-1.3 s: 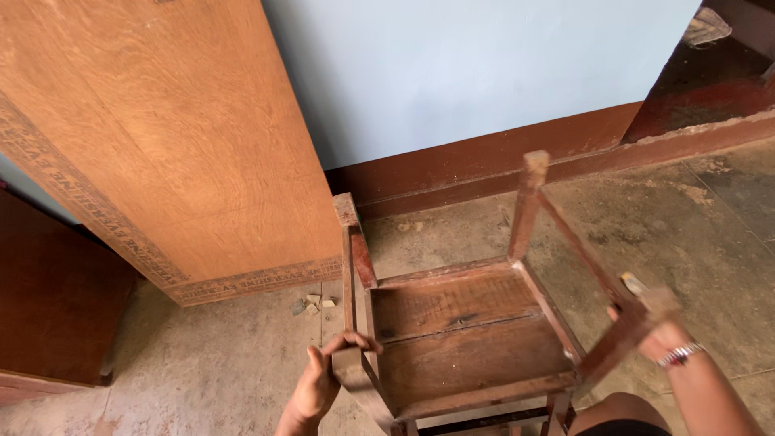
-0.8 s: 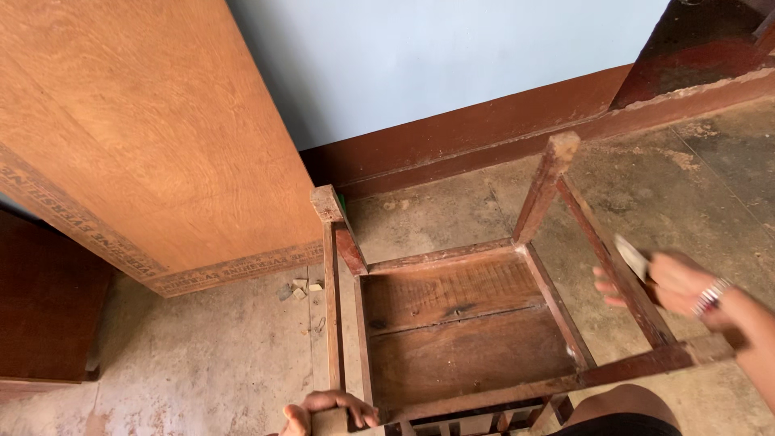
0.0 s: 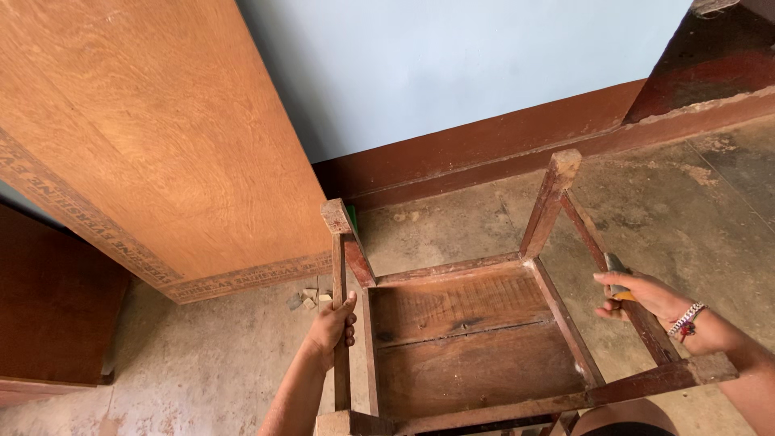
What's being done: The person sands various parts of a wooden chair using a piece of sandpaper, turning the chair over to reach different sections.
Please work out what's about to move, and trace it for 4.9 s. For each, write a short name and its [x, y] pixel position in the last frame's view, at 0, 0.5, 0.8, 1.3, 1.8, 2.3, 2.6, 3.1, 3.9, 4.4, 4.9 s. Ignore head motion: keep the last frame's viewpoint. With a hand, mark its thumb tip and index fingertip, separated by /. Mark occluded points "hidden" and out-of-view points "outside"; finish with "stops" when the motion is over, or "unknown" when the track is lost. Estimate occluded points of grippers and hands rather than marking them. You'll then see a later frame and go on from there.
wooden chair: [470, 339] [460, 283] [459, 271] [464, 306] [480, 324] [479, 329] [482, 327] [497, 232] [466, 255] [443, 274] [442, 271]
folded piece of sandpaper: [616, 269] [638, 255] [642, 294] [685, 384] [712, 385] [653, 289] [622, 237] outside hidden hidden hidden
left hand: [354, 293]/[347, 310] [355, 285]/[338, 287] [362, 315]/[345, 310] [307, 375]/[341, 378] [277, 383]/[342, 375] [301, 271]/[349, 298] [354, 278]/[369, 295] [267, 262]/[280, 241] [349, 297]/[358, 312] [351, 300]/[359, 323] [360, 294]/[362, 319]
right hand: [597, 275]/[612, 294] [615, 269]/[625, 266] [617, 300]/[626, 300] [669, 365]/[663, 367] [697, 369]/[671, 368] [628, 240]/[596, 259] [607, 251]/[577, 259] outside/[737, 212] [599, 265]/[590, 304] [546, 263]/[545, 298] [532, 261]/[532, 299]

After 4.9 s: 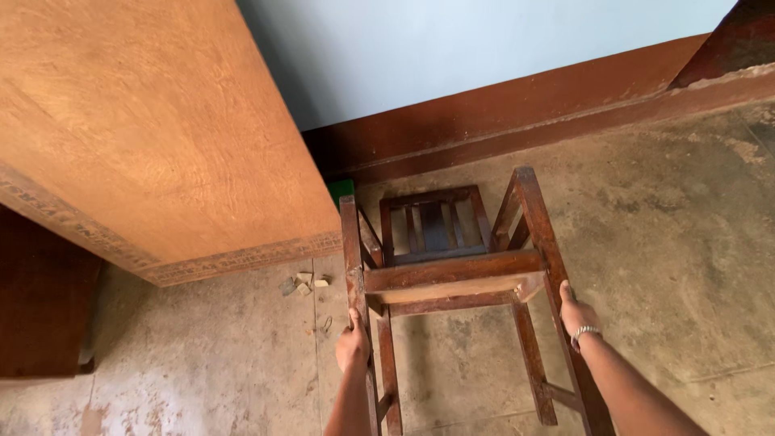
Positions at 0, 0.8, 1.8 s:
wooden chair: [453, 285] [457, 282] [472, 284]
folded piece of sandpaper: hidden [569, 292] [588, 288]
left hand: [353, 311]/[356, 335] [366, 231]/[338, 242] [388, 225]/[370, 218]
right hand: [565, 279]/[560, 323] [548, 286]/[570, 302] [572, 274]/[584, 312]

